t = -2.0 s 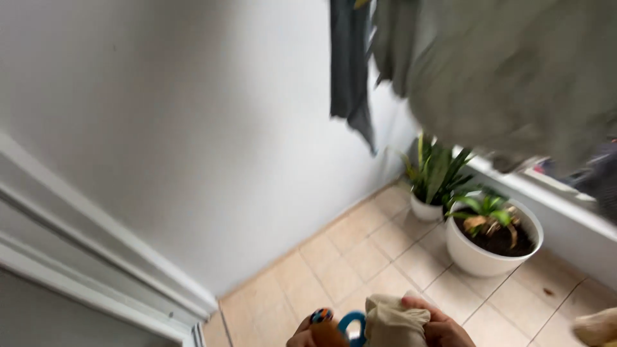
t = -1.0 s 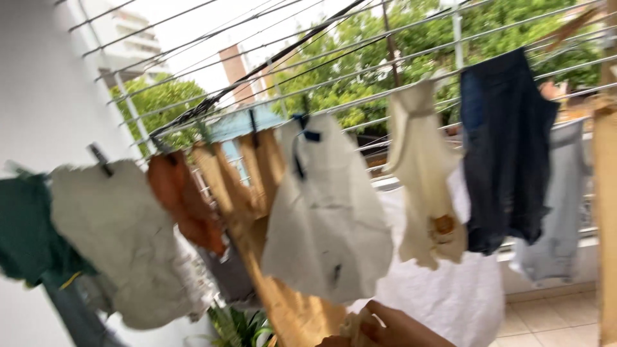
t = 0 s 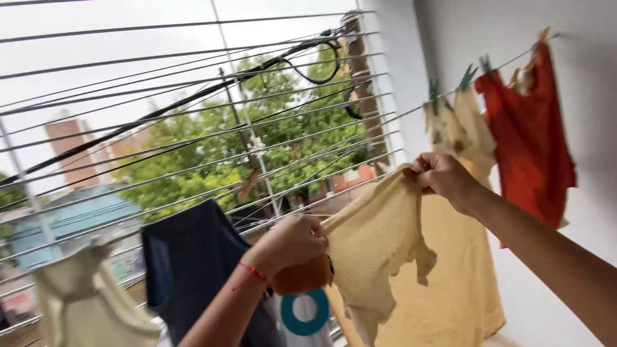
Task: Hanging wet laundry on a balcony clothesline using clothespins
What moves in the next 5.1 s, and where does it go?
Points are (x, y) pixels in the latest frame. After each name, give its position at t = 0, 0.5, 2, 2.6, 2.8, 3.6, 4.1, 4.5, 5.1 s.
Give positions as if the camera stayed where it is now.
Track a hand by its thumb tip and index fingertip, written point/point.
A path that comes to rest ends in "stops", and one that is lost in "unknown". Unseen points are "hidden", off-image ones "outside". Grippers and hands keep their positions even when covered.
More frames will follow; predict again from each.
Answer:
cream ribbed baby garment: (378, 246) (390, 169) (410, 135) stops
orange plush toy with blue ring: (302, 278) (323, 163) (318, 166) (298, 217) (296, 223) (298, 218) (312, 193) (328, 159) (325, 177)
wooden clothespin: (249, 185) hidden hidden hidden (236, 188) (249, 175) (254, 147) (305, 125) (296, 158)
left hand: (323, 244)/(313, 249) (337, 155)/(334, 161) (241, 182)/(246, 187) (242, 226)/(243, 216) (247, 224)/(247, 218) (244, 219)/(246, 216) (249, 195)/(250, 192) (269, 149)/(265, 153) (272, 176)/(264, 172)
right hand: (407, 180)/(409, 173) (405, 107)/(405, 110) (276, 169)/(273, 170) (202, 180)/(222, 200) (202, 183)/(219, 197) (231, 175)/(220, 188) (252, 124)/(238, 133) (302, 101)/(293, 110) (272, 138)/(270, 150)

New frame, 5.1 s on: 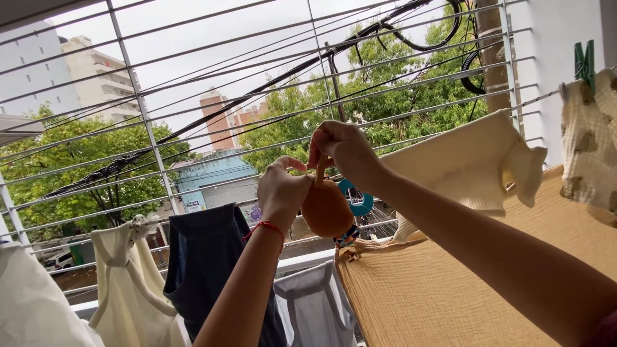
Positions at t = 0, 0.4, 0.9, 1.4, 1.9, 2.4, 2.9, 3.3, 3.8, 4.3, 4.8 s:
orange plush toy with blue ring: (328, 209) (327, 216) (324, 222) (329, 226) (328, 230) (322, 217) (322, 210) stops
wooden clothespin: (321, 168) (321, 176) (321, 184) (323, 185) (321, 193) (316, 158) stops
white tote bag with navy handles: (34, 301) (34, 301) (34, 301) (34, 301) (34, 301) (34, 301) (34, 301) (34, 301) (34, 301) outside outside
dark plastic clothespin: outside outside outside outside outside outside outside outside outside (14, 255) outside
left hand: (313, 178)/(308, 172) (312, 182)/(315, 190) (309, 193)/(309, 201) (311, 201)/(314, 203) (310, 202)/(318, 205) (304, 188)/(307, 192) (248, 178)/(258, 174) (140, 246)/(155, 237) outside outside outside
right hand: (313, 135)/(309, 149) (310, 148)/(307, 164) (320, 161)/(312, 170) (325, 165)/(313, 166) (313, 174)/(310, 181) (315, 171)/(317, 141) (270, 183)/(269, 147) (147, 262)/(125, 242) outside outside outside

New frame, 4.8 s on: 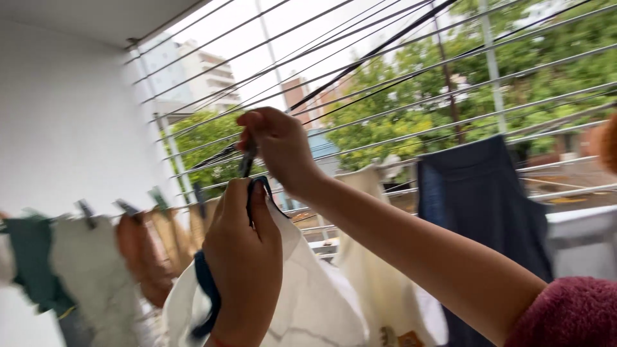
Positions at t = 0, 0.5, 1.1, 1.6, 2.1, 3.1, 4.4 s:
white tote bag with navy handles: (304, 289) (583, 280) outside outside outside outside (156, 323)
dark plastic clothespin: (249, 157) (491, 66) outside outside hidden hidden hidden
tan muslin cloth: (183, 236) (183, 236) (183, 236) (183, 236) (183, 236) (183, 236) (221, 276)
left hand: (258, 192)/(263, 202) (533, 120)/(532, 167) outside outside outside (327, 295)/(307, 315) (173, 225)/(177, 244)
right hand: (251, 127)/(239, 125) outside outside outside outside (341, 253)/(324, 245) (196, 208)/(200, 203)

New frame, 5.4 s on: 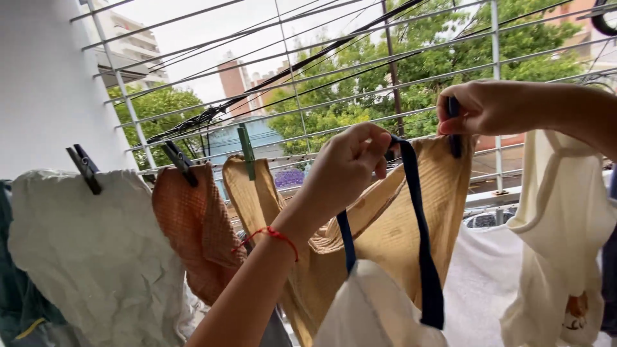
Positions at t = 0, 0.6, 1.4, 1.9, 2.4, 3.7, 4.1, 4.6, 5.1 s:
white tote bag with navy handles: (376, 313) (425, 293) (462, 223) (463, 244) (489, 303) (482, 291) (547, 259) (516, 244) (525, 247)
dark plastic clothespin: (453, 127) (469, 115) (469, 115) (469, 115) (469, 115) (469, 115) (469, 115) (469, 115) (473, 129)
tan muslin cloth: (371, 241) (335, 222) stops
left hand: (385, 144)/(392, 152) (435, 137)/(442, 143) (444, 83)/(440, 93) (431, 120)/(429, 123) (481, 223)/(474, 223) (488, 298)/(496, 307) (460, 163)/(461, 172) (455, 112)/(451, 120) (461, 137)/(459, 130)
right hand: (448, 134)/(452, 134) (466, 107)/(467, 70) (470, 87)/(460, 81) (485, 127)/(468, 122) (488, 152)/(487, 135) (553, 319)/(526, 299) (536, 141)/(515, 152) (471, 116)/(463, 119) (468, 99)/(454, 104)

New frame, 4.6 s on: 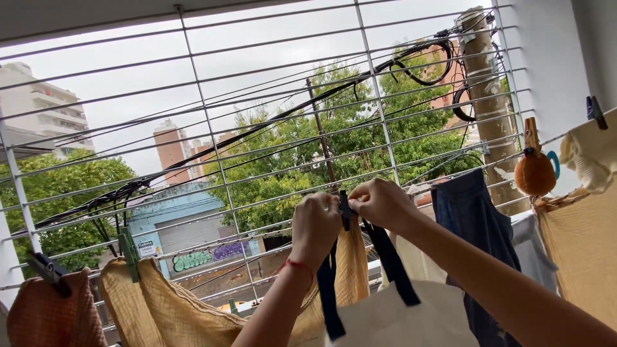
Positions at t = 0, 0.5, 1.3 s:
white tote bag with navy handles: (400, 320) (402, 325) outside
dark plastic clothespin: (344, 210) (347, 217) (345, 234)
left hand: (337, 200)/(337, 205) (342, 222)/(341, 216) (343, 234)/(336, 238)
right hand: (351, 202)/(346, 204) (343, 190)/(334, 194) (332, 202)/(332, 217)

